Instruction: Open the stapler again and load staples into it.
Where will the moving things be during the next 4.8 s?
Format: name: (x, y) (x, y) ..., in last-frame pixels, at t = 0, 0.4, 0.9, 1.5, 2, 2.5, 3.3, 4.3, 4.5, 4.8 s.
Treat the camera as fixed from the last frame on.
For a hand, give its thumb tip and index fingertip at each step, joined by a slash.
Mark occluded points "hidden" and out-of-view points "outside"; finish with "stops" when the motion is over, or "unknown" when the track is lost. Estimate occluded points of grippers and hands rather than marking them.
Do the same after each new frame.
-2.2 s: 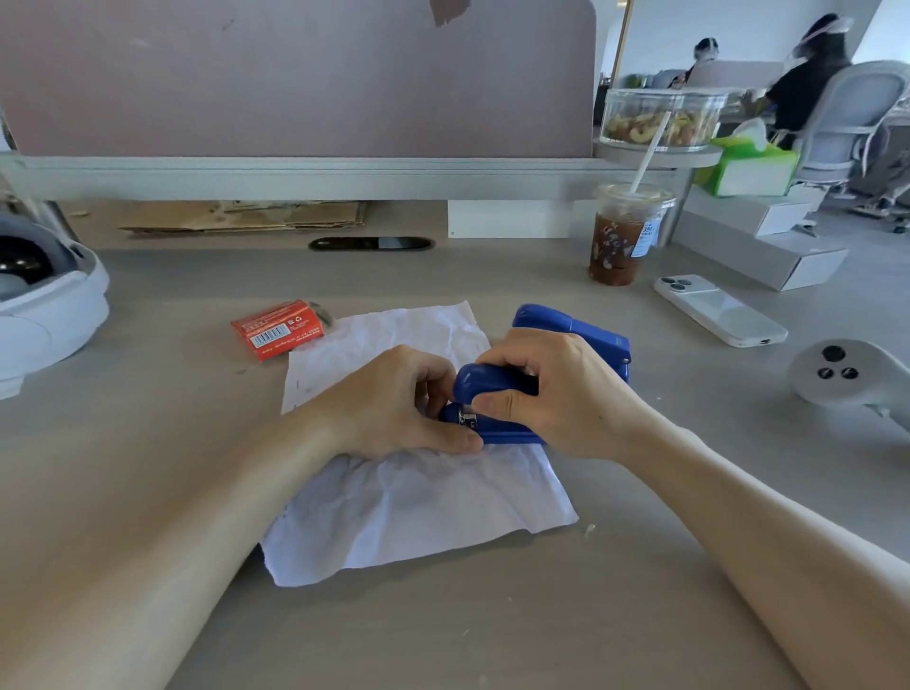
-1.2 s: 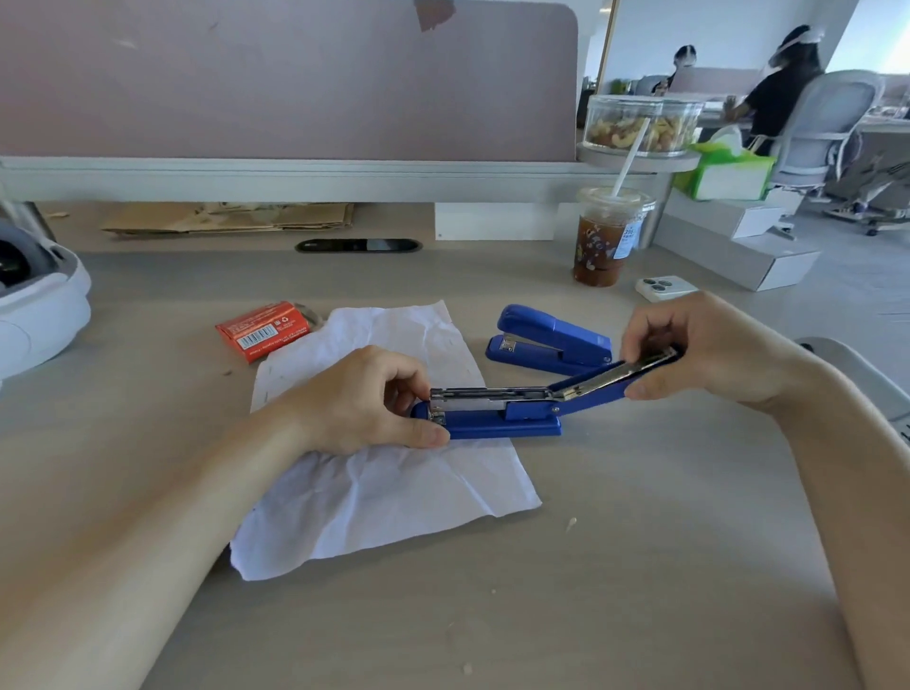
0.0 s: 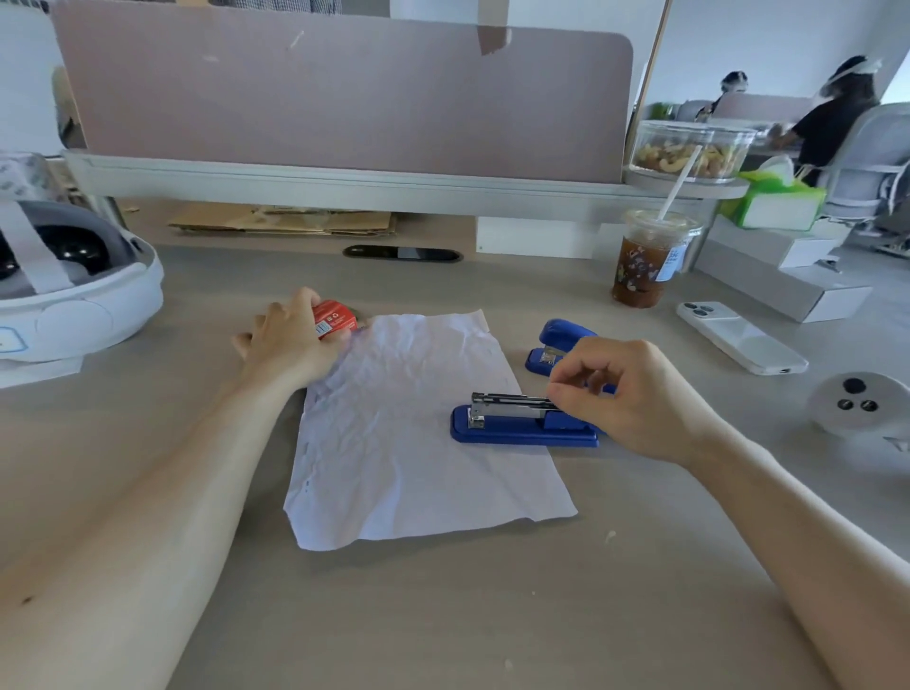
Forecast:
red staple box: (327, 320) (401, 314) (438, 327) (451, 332) (418, 337) (395, 341) stops
strip of staples: hidden hidden hidden (493, 342) (524, 334) (497, 343) (500, 365) (501, 396) (496, 400) (489, 397)
left hand: (347, 330)/(316, 304) (413, 343)/(404, 280) (463, 352)/(448, 289) (472, 360)/(461, 298) (432, 364)/(427, 313) (486, 333)/(483, 340) (492, 371)/(496, 361) (494, 424)/(491, 393) stops
right hand: (550, 389)/(553, 397) (482, 322)/(478, 330) (489, 336)/(488, 336) (498, 353)/(503, 334) (534, 346)/(522, 324) (500, 345)/(512, 349) (507, 372)/(505, 364) (520, 397)/(510, 393) (513, 401)/(503, 398) (507, 410)/(485, 404)

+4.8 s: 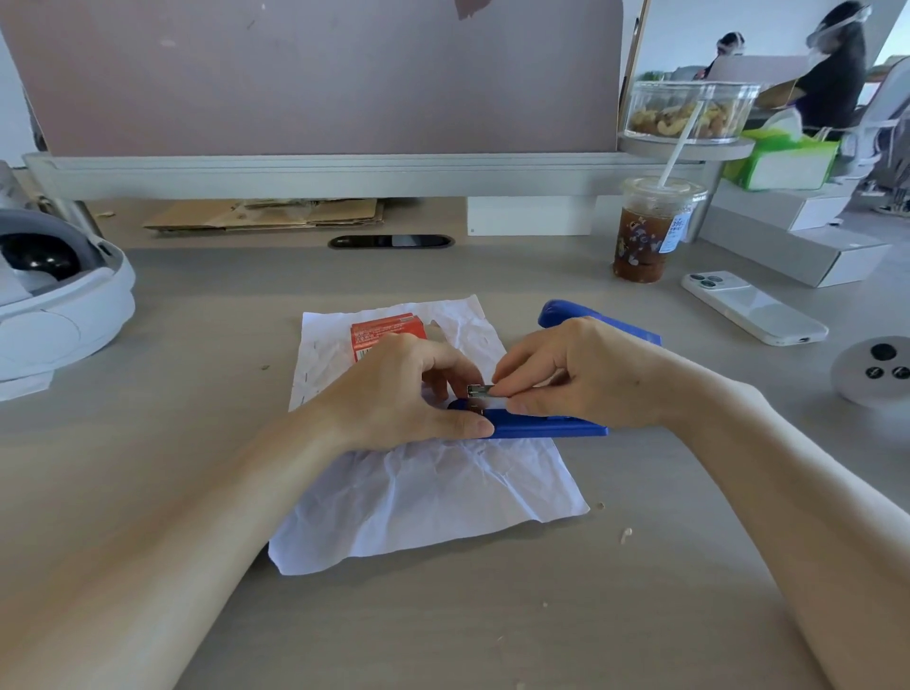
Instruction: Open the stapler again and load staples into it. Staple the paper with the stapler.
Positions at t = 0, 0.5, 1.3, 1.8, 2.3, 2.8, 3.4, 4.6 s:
blue stapler: (540, 424) (544, 419) (557, 423) (538, 414) (509, 418) (516, 404) (598, 396) (567, 434)
wrinkled white paper: (418, 455) (418, 455) (418, 455) (418, 455) (418, 455) (418, 455) (395, 442) (405, 442)
left hand: (495, 422)/(489, 388) (489, 432)/(476, 404) (489, 435)/(474, 409) (487, 436)/(473, 409) (479, 436)/(469, 410) (475, 440)/(477, 411) (452, 435)/(469, 372) (461, 417)/(472, 375)
right hand: (506, 403)/(482, 398) (542, 386)/(538, 375) (735, 376)/(708, 327) (512, 349)/(493, 312) (484, 387)/(461, 361) (505, 419)/(461, 365) (602, 410)/(566, 365) (505, 360)/(485, 369)

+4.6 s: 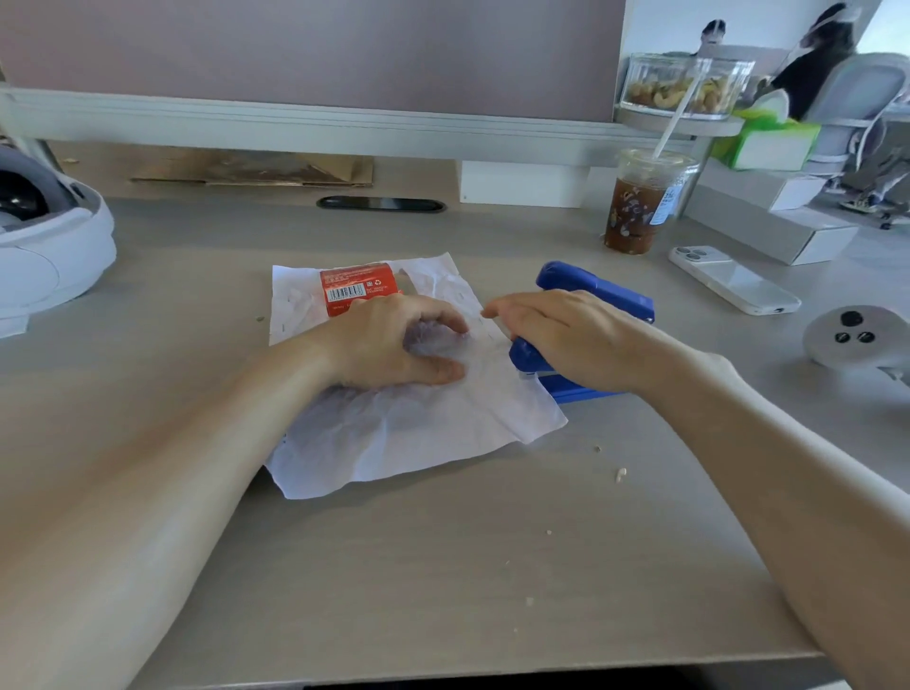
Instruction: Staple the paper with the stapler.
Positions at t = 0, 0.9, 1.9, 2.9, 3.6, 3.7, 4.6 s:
blue stapler: (569, 381) (528, 376) (536, 368) (687, 320) stops
wrinkled white paper: (405, 394) (403, 395) (401, 396) (398, 393) (411, 349) (411, 349) (406, 339)
left hand: (462, 370)/(471, 330) (465, 364)/(469, 332) (466, 364)/(469, 332) (470, 367)/(466, 333) (511, 436)/(491, 405) (505, 431)/(493, 413) (432, 296)/(438, 310)
right hand: (510, 311)/(486, 324) (514, 324)/(500, 337) (531, 325)/(549, 361) (516, 350)/(488, 330) (541, 337)/(505, 318) (544, 337)/(506, 322) (501, 346)/(491, 339)

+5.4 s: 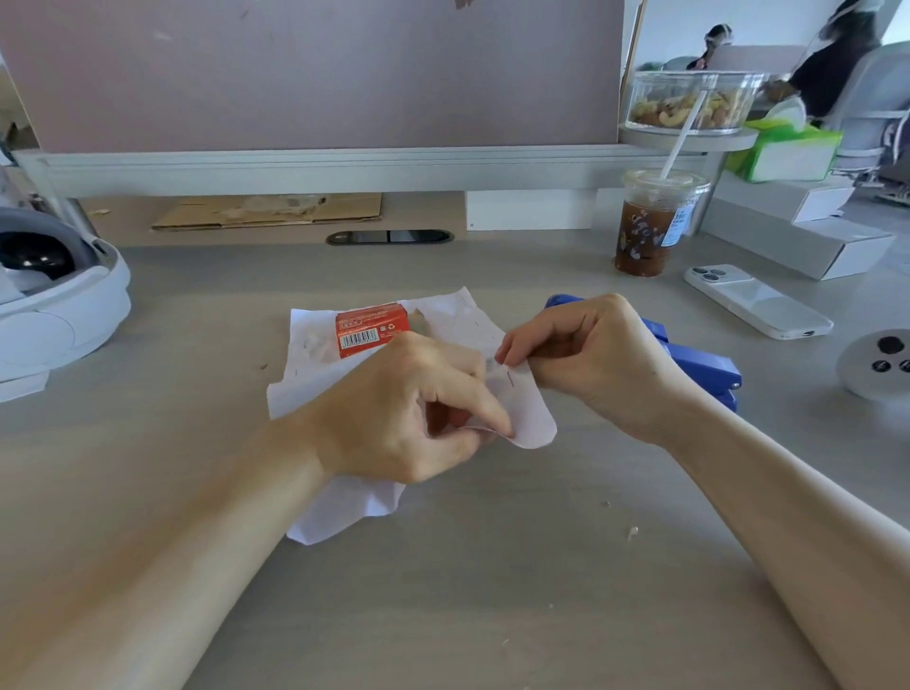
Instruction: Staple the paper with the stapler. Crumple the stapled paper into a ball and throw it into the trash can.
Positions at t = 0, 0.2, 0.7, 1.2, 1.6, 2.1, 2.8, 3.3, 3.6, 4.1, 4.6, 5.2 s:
wrinkled white paper: (412, 384) (412, 386) (412, 394) (417, 398) (424, 380) (499, 461) (543, 420) (823, 418) outside hidden hidden outside
left hand: (485, 428)/(510, 433) (469, 432)/(502, 440) (453, 340)/(440, 361) (438, 342)/(451, 372) (416, 339)/(429, 342) (466, 386)/(417, 327) (361, 249)/(434, 333) (696, 421)/(682, 343) outside unknown
right hand: (511, 372)/(507, 365) (511, 375)/(508, 367) (508, 380)/(499, 369) (510, 363)/(499, 363) (522, 343)/(519, 353) (580, 376)/(585, 367) (629, 325)/(601, 314) outside outside unknown

